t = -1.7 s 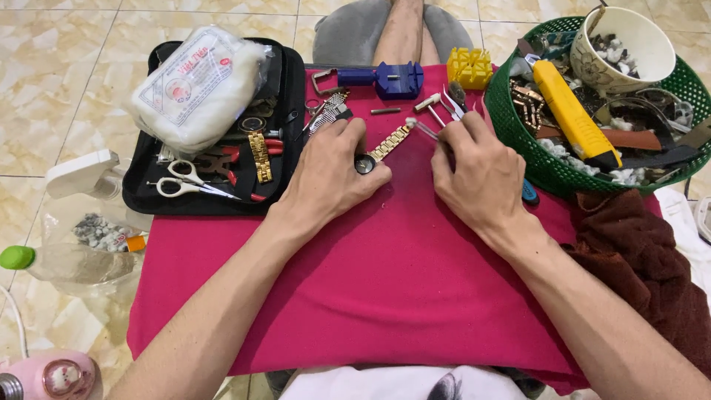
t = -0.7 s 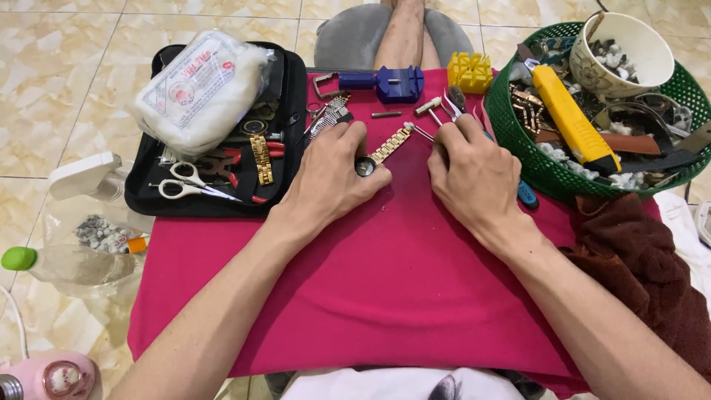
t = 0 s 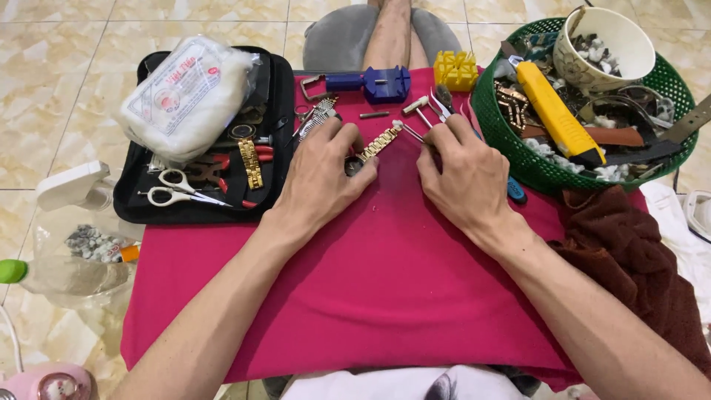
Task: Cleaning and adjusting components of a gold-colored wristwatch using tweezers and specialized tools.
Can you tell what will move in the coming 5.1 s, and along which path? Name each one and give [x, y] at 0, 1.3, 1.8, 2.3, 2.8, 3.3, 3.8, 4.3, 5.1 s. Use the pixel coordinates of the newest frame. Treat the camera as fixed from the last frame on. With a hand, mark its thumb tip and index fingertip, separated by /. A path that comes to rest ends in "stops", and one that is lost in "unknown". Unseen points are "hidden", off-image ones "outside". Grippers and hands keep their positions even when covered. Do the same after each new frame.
metal tweezers with cotton wad: [419, 138] [404, 152] [397, 164] [410, 147] [411, 146] [394, 162] [409, 148] stops
left hand: [374, 161]/[356, 152] [371, 168]/[354, 152] [371, 165]/[354, 153] [369, 159]/[354, 154] [368, 173]/[355, 152] [367, 163]/[350, 150] [366, 165]/[349, 153] [366, 161]/[350, 152] [384, 175]/[360, 146]
right hand: [427, 148]/[430, 145] [406, 156]/[409, 156] [400, 169]/[406, 169] [418, 154]/[425, 153] [417, 152]/[420, 152] [400, 168]/[404, 165] [415, 153]/[420, 152] [411, 153]/[416, 152] [412, 154]/[414, 150]

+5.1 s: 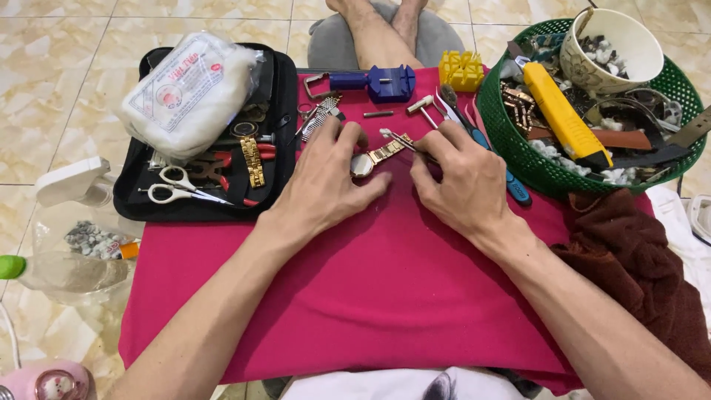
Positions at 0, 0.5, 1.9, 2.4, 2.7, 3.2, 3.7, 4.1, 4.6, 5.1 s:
metal tweezers with cotton wad: [411, 147] [402, 155] [404, 152] [405, 153] [406, 149] [405, 152] [409, 147] [409, 149] [413, 147] [401, 159]
left hand: [387, 175]/[363, 145] [379, 158]/[358, 150] stops
right hand: [416, 154]/[417, 150] [406, 163]/[410, 163] [406, 155]/[414, 157] [406, 155]/[413, 155] [410, 155]/[416, 156] [408, 157]/[417, 158] [411, 153]/[416, 152] [411, 155]/[416, 158] [416, 153]/[421, 156] [406, 163]/[411, 167]

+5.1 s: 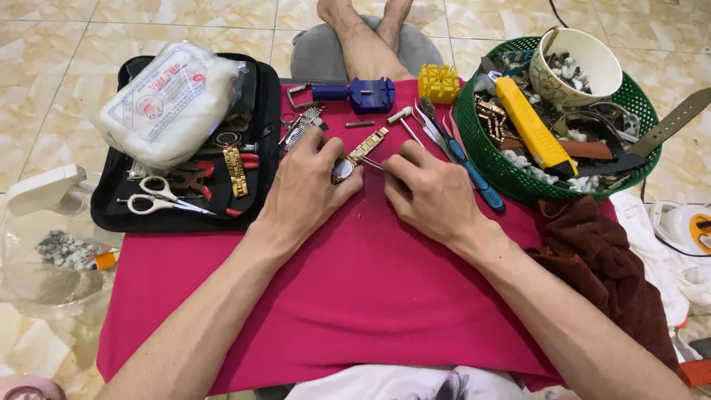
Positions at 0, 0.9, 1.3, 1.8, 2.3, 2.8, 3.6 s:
metal tweezers with cotton wad: [381, 168] [382, 167] [389, 154] [380, 167] [403, 149] [379, 166] [395, 155]
right hand: [386, 172]/[392, 176] [384, 172]/[388, 173] [393, 160]/[396, 161] [385, 172]/[391, 176] [407, 153]/[411, 155] [384, 173]/[390, 175] [400, 160]/[405, 160]

